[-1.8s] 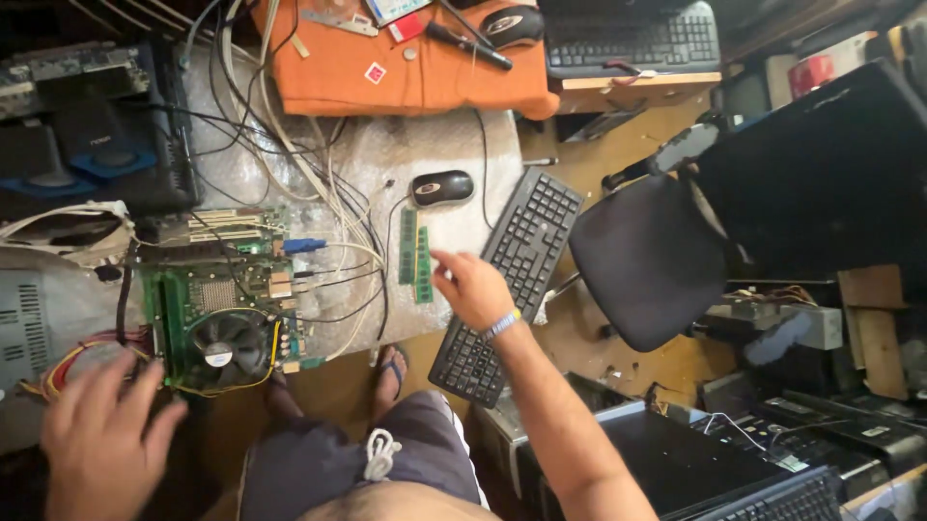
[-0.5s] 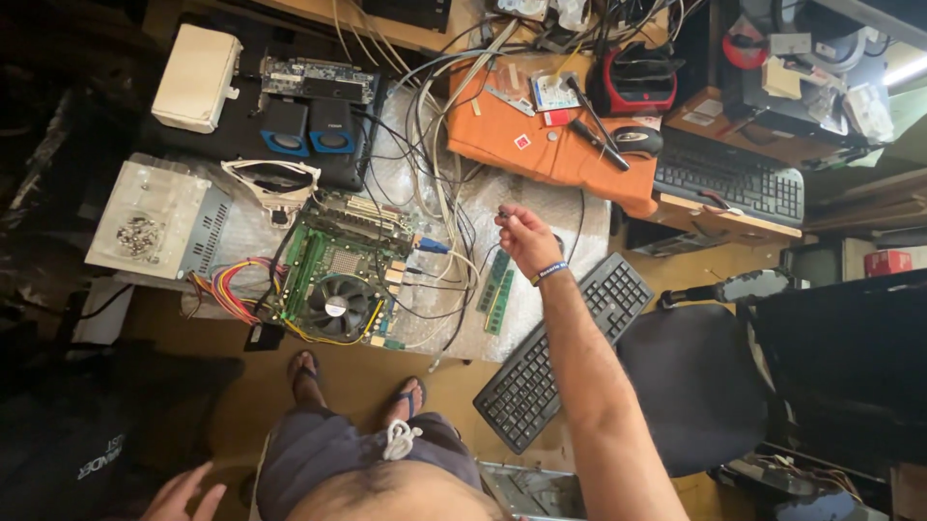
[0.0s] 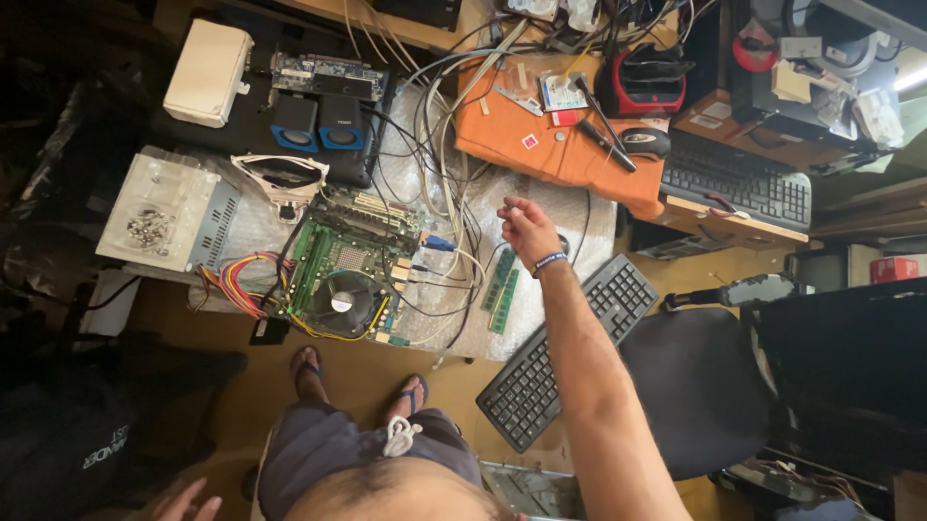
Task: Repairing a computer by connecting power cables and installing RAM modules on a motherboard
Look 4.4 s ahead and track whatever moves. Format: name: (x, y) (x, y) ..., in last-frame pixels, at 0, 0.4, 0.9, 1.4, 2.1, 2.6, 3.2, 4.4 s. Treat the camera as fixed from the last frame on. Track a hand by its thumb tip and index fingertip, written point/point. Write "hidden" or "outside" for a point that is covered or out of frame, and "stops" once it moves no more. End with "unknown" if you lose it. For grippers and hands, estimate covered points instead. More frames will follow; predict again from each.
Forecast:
left hand: (218, 498)/(203, 475) (199, 452)/(188, 424) (108, 304)/(105, 283) (198, 400)/(203, 386) (168, 377)/(167, 374) (156, 373)/(155, 373) stops
right hand: (510, 210)/(507, 202) (528, 217)/(528, 207) (559, 367)/(566, 352) (411, 444)/(416, 433) (416, 466)/(417, 468) (416, 477)/(424, 475) (412, 469)/(419, 465) (409, 462)/(413, 460)

